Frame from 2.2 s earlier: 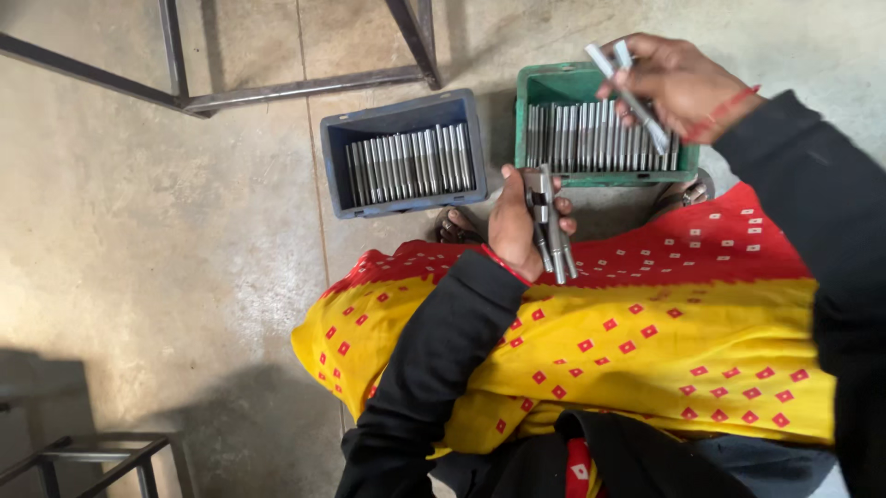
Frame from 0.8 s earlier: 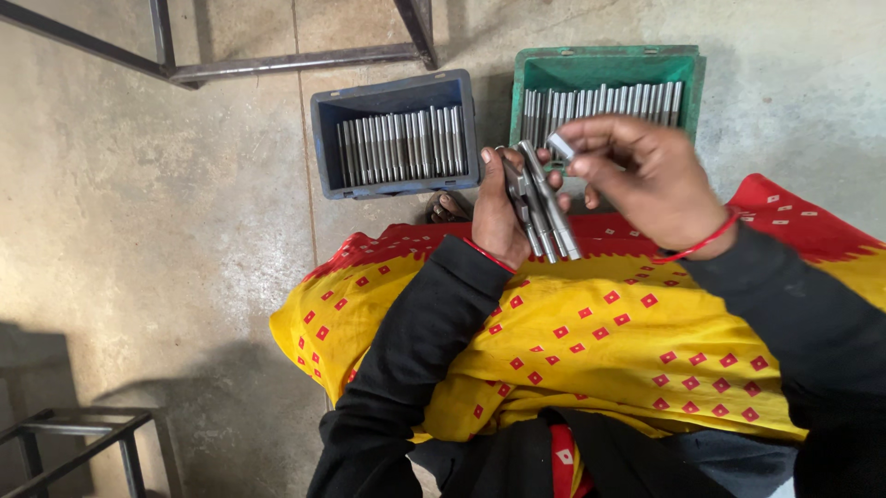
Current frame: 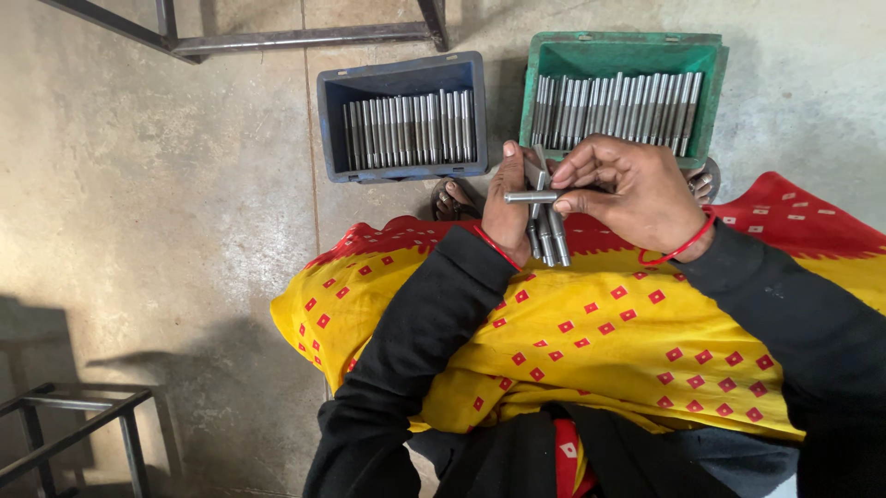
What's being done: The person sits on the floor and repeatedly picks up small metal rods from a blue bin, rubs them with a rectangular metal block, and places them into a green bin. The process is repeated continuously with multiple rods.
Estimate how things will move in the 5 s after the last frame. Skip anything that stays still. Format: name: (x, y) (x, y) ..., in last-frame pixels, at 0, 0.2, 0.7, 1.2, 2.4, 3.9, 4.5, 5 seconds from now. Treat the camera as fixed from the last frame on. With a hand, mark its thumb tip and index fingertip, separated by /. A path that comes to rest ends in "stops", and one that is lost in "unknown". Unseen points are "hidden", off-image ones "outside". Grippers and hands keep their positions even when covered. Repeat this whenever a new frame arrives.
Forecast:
slotted metal gauge block: (537, 187) (544, 185) (534, 170) (550, 182) (546, 223) (566, 251) (546, 248) (481, 226)
bunch of steel rods: (548, 228) (550, 231) (544, 216) (546, 200) (577, 122) (430, 122) hidden hidden
steel rod: (551, 196) (551, 197) (601, 185) hidden hidden hidden hidden hidden
left hand: (506, 143)/(544, 165) (513, 148)/(549, 172) (500, 139)/(534, 155) (525, 148)/(550, 161) (509, 169)/(570, 191) (527, 200)/(562, 246) (507, 194)/(547, 243) (440, 180)/(480, 199)
right hand: (563, 201)/(563, 180) (558, 206)/(557, 180) (571, 183)/(603, 188) (550, 193)/(529, 178) (560, 130)/(557, 125) (427, 157)/(420, 134) (452, 115)/(444, 81) (560, 83)/(560, 76)

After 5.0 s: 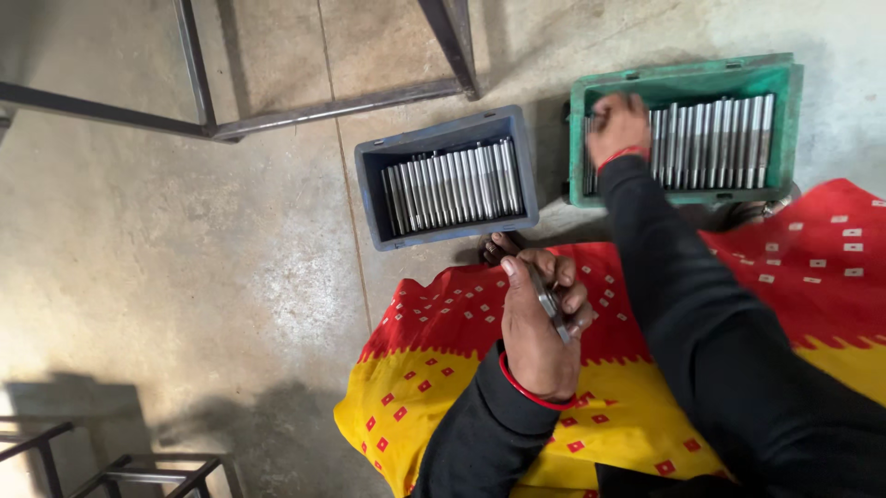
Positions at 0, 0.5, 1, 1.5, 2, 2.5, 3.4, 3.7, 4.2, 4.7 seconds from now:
slotted metal gauge block: (551, 304) (668, 271) (701, 285) (697, 288) (647, 232) (643, 236) (621, 249) (640, 244) (610, 222) (611, 242)
steel rod: hidden hidden (584, 145) (635, 121) (684, 245) (677, 243) (606, 305) (611, 299) (626, 242) (619, 283)
steel rod: hidden hidden hidden (645, 102) (750, 231) (701, 234) (655, 258) (662, 253) (684, 230) (633, 280)
left hand: (500, 259)/(546, 274) (635, 262)/(645, 254) (667, 268)/(674, 265) (673, 258)/(686, 255) (628, 205)/(654, 213) (629, 205)/(650, 227) (593, 204)/(626, 233) (613, 202)/(637, 225) (567, 190)/(631, 189) (569, 204)/(612, 220)
right hand: (600, 112)/(599, 105) (584, 153)/(596, 131) (574, 144)/(599, 124) (650, 60)/(637, 74) (708, 256)/(690, 238) (667, 263)/(680, 236) (660, 262)/(664, 248) (665, 262)/(666, 227) (672, 257)/(675, 182) (618, 128)/(622, 110)

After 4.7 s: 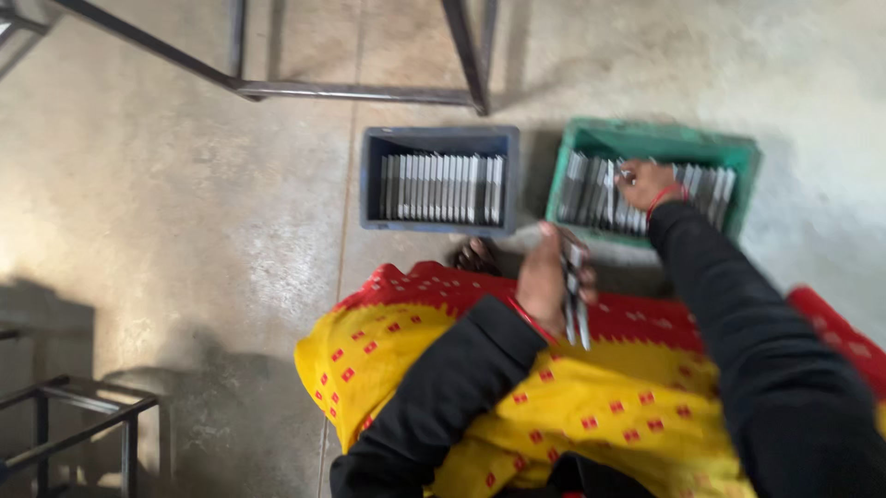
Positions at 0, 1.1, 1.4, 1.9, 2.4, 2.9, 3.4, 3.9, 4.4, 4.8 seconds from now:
slotted metal gauge block: (570, 266) (585, 242) (594, 261) (600, 256) (563, 253) (587, 272) (555, 249) (558, 263) (578, 269) (563, 256)
steel rod: (569, 304) (576, 284) (573, 309) (570, 315) hidden hidden hidden hidden hidden hidden
steel rod: (626, 176) (677, 150) (605, 274) (611, 282) (580, 261) hidden hidden hidden hidden hidden
steel rod: hidden (713, 226) (653, 268) (636, 275) (635, 250) (589, 283) (636, 288) (572, 263) hidden hidden
bunch of steel rods: hidden hidden hidden hidden (572, 286) (575, 313) (566, 275) (572, 292) (576, 285) (565, 293)
left hand: (541, 224)/(575, 247) (562, 206)/(585, 229) (576, 224)/(604, 259) (583, 224)/(601, 251) (539, 207)/(582, 223) (566, 229)/(594, 259) (527, 216)/(565, 232) (533, 217)/(564, 238) (561, 227)/(582, 254) (533, 216)/(563, 241)
right hand: (606, 174)/(614, 159) (693, 187)/(679, 134) (630, 294)/(620, 274) (597, 294)/(621, 286) (627, 275)/(614, 231) (604, 283)/(618, 272) (606, 288)/(632, 272) (711, 162)/(697, 158) (630, 189)/(647, 160) (604, 193)/(620, 172)

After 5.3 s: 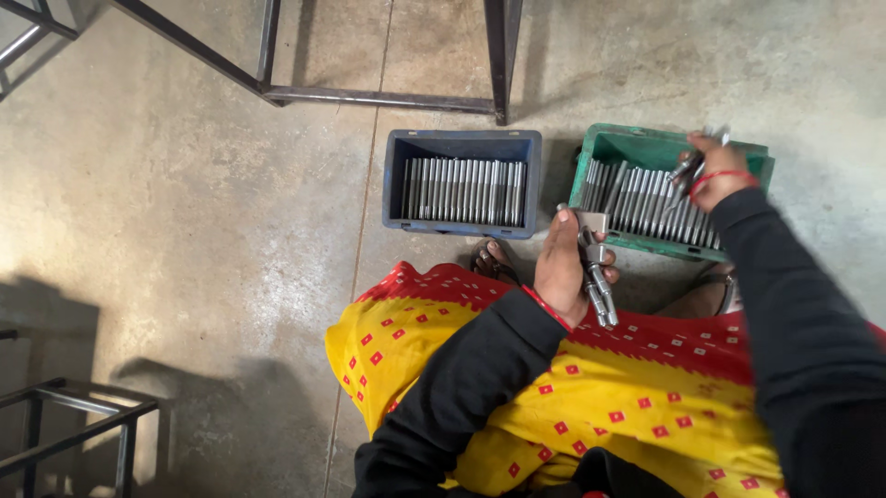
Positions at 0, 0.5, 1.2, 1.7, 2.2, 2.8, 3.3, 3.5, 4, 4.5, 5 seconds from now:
slotted metal gauge block: (592, 235) (586, 228) (603, 236) (618, 246) (617, 246) (622, 258) (590, 238) (587, 239) (578, 243) (586, 244) (607, 246)
bunch of steel rods: (597, 281) (590, 276) (601, 288) (600, 300) (604, 301) (603, 301) (596, 278) (599, 265) (593, 273) (597, 291) (601, 301)
steel rod: (688, 173) (668, 186) (639, 249) (621, 263) (622, 278) (618, 289) (685, 237) (612, 254) hidden hidden hidden
steel rod: (695, 177) (687, 192) (709, 256) (670, 258) (648, 276) (646, 295) (692, 238) (633, 234) (735, 241) (612, 268) (621, 248)
left hand: (562, 212)/(584, 221) (560, 200)/(583, 210) (584, 204)/(608, 225) (597, 212)/(618, 238) (593, 210)/(621, 238) (605, 215)/(630, 244) (561, 203)/(601, 212) (559, 202)/(622, 200) (549, 206)/(580, 224) (563, 212)/(600, 236) (590, 215)/(621, 244)
right hand: (703, 126)/(696, 125) (678, 168)/(686, 149) (662, 257)/(651, 237) (624, 278)/(629, 255) (599, 295)/(632, 266) (600, 303)/(635, 284) (641, 255)/(656, 246) (632, 260)/(628, 210) (737, 194)/(718, 187) (611, 277)/(610, 258) (634, 256)/(629, 245)

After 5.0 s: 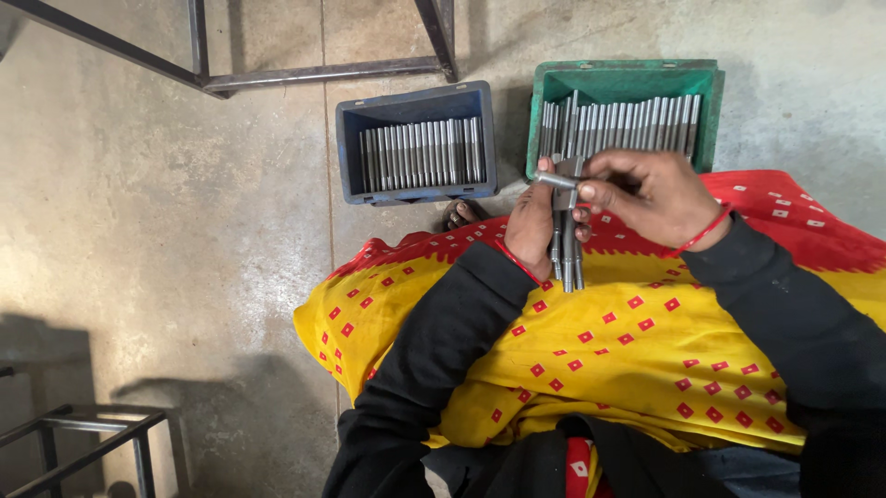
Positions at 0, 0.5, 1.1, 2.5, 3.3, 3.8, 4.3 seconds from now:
slotted metal gauge block: (565, 187) (567, 186) (586, 187) (622, 246) (558, 243) (550, 239) (541, 227)
bunch of steel rods: (566, 242) (558, 234) (563, 186) (555, 105) (408, 152) stops
steel rod: (574, 185) (629, 161) hidden hidden hidden hidden hidden
left hand: (543, 158)/(579, 183) (535, 156)/(564, 173) (551, 158)/(561, 139) (589, 204)/(620, 236) (512, 211)/(553, 249) (505, 208)/(547, 246) (498, 203)/(540, 237)
right hand: (588, 191)/(583, 181) (616, 148)/(594, 162) (567, 198)/(556, 186) (540, 100)/(541, 104) (404, 161)/(418, 137) (439, 164)/(431, 151) (406, 147)/(391, 111)

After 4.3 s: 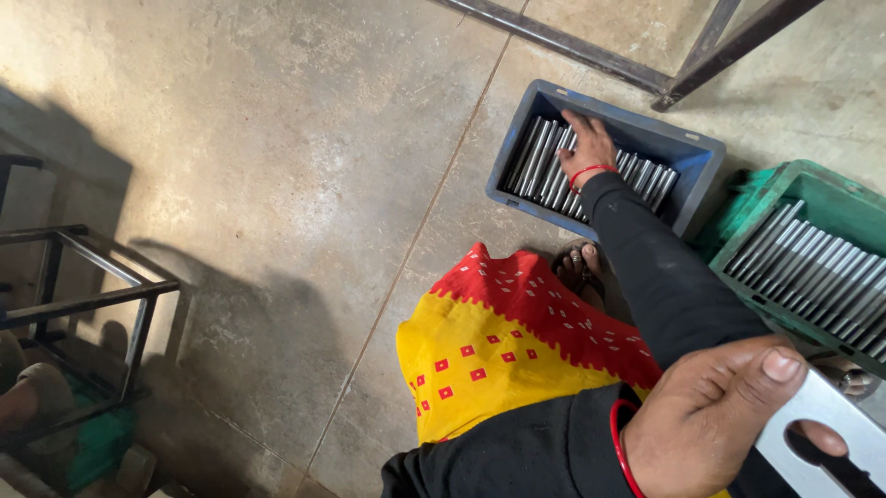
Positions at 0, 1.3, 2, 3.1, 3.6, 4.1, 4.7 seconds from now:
slotted metal gauge block: (825, 440) (847, 460) (718, 340) (758, 319) (771, 344) (737, 307) (737, 330)
steel rod: hidden hidden hidden (854, 213) (776, 351) outside (703, 378)
steel rod: hidden hidden hidden (862, 225) (842, 360) outside (800, 371)
left hand: (769, 369)/(801, 438) (778, 381)/(804, 445) (681, 321)/(703, 308) (747, 273)/(774, 290) (774, 303)/(785, 327) (734, 267)/(753, 305) (743, 281)/(748, 325)
right hand: (555, 147)/(562, 101) (514, 178)/(503, 161) (736, 191)/(728, 186) outside/(850, 169) (802, 375)/(790, 350) (847, 360)/outside (804, 383)/(814, 363)

